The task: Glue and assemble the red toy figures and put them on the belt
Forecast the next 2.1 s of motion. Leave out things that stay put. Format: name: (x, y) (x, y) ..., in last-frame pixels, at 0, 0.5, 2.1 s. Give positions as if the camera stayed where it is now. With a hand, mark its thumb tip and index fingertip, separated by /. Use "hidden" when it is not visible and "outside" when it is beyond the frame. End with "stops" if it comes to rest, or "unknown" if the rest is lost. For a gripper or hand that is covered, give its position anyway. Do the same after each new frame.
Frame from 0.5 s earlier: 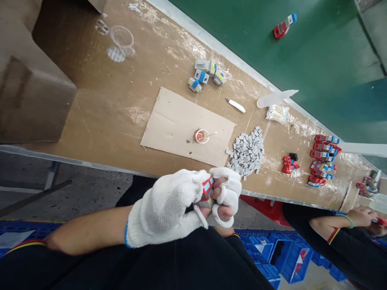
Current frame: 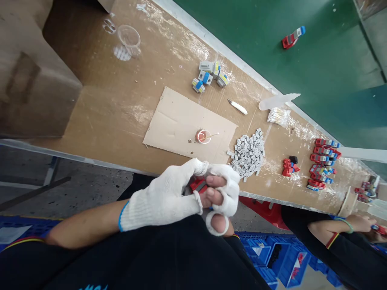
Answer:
red toy robot torso: (199, 187) (206, 192) (191, 216)
left hand: (211, 197)/(198, 183) (210, 187)/(197, 184) (194, 210)/(196, 215)
right hand: (188, 200)/(193, 188) (250, 198)/(211, 177) (187, 230)/(223, 205)

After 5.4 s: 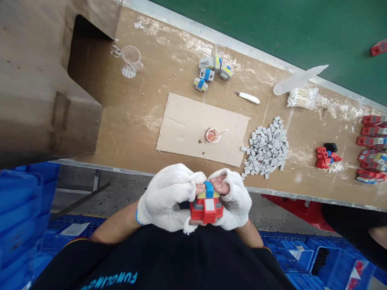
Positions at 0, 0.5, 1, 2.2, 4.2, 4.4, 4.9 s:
red toy robot torso: (206, 205) (207, 198) (208, 198) (205, 206) (198, 191) (181, 177) (175, 152)
left hand: (209, 223)/(203, 200) (207, 215)/(198, 187) (208, 211)/(208, 194) (190, 219)/(207, 189) (205, 216)/(201, 173) (178, 194)/(181, 159) (166, 159)/(177, 139)
right hand: (208, 226)/(207, 187) (206, 211)/(209, 180) (208, 210)/(207, 177) (204, 221)/(200, 186) (177, 199)/(187, 182) (213, 187)/(218, 165) (249, 105)/(243, 106)

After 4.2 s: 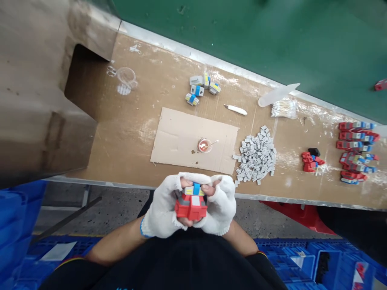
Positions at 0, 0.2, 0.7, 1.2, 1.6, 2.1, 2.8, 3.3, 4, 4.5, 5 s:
red toy robot torso: (192, 202) (173, 190) (168, 165) (168, 177) (173, 192) (172, 192) (150, 161) (148, 166) (146, 180) (148, 182) (149, 185)
white craft knife: (236, 110) (236, 110) (234, 111) (243, 141) (197, 194) (200, 194) (238, 122) stops
bag of cotton swabs: (284, 109) (284, 109) (284, 109) (284, 109) (284, 109) (284, 109) (284, 109) (279, 108) (283, 123) (285, 127) (278, 130)
left hand: (198, 228)/(193, 185) (170, 207)/(173, 172) (159, 173)/(170, 152) (161, 190)/(176, 166) (174, 220)/(179, 180) (176, 222)/(179, 183) (142, 165)/(150, 147) (141, 169)/(150, 148) (125, 185)/(140, 157) (129, 188)/(146, 161) (137, 188)/(151, 164)
right hand: (171, 212)/(181, 193) (206, 198)/(210, 175) (237, 116)/(233, 117) (241, 142)/(244, 156) (199, 189)/(194, 199) (201, 191)/(196, 202) (244, 125)/(238, 125) (287, 112)/(290, 117) (299, 123)/(304, 121) (297, 132)/(303, 129) (289, 132)/(289, 127)

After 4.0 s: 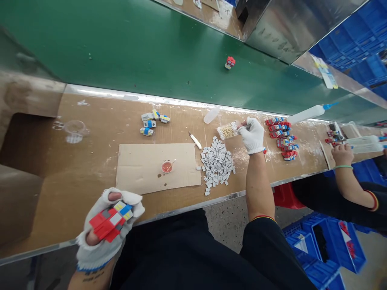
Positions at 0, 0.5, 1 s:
bag of cotton swabs: (228, 130) (227, 134) (223, 137)
left hand: (83, 234)/(103, 199) (86, 234)/(109, 201) (93, 230)/(113, 202)
right hand: (238, 128)/(241, 126) (236, 135)/(239, 133) (231, 137)/(230, 134)

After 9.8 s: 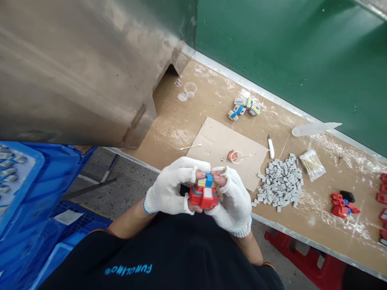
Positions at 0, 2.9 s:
red toy robot torso: (205, 193) (224, 211)
left hand: (204, 214)/(205, 179) (227, 226)/(222, 211)
right hand: (202, 206)/(208, 178) (209, 232)/(227, 193)

